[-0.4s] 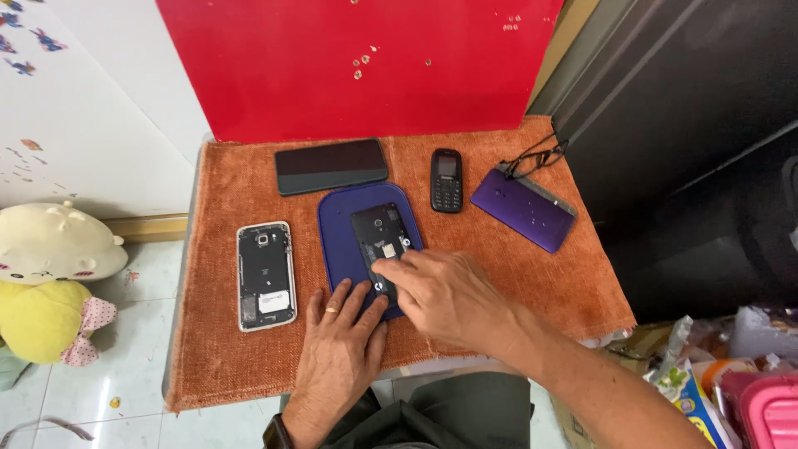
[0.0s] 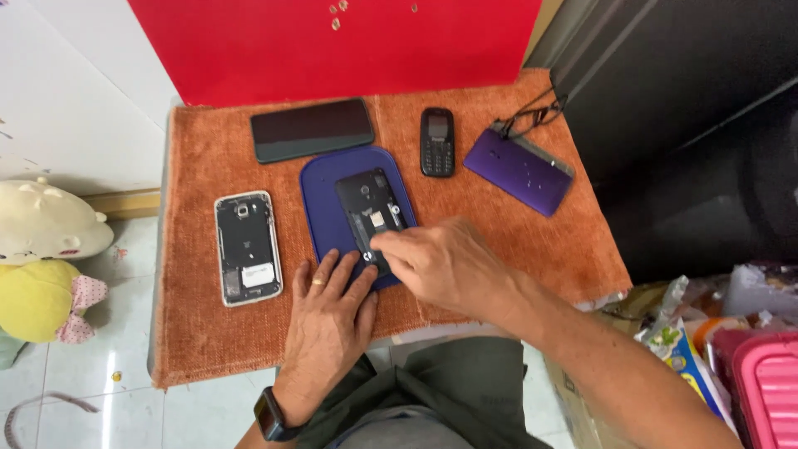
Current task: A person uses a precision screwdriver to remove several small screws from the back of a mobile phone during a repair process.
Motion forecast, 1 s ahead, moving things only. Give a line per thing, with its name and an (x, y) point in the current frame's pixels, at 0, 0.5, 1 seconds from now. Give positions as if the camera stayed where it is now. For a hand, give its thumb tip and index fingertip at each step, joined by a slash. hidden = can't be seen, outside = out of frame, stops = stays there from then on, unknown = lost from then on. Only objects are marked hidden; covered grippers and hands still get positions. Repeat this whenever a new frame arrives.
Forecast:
right hand: (394, 246)/(379, 248) (396, 241)/(360, 232) (383, 247)/(354, 231)

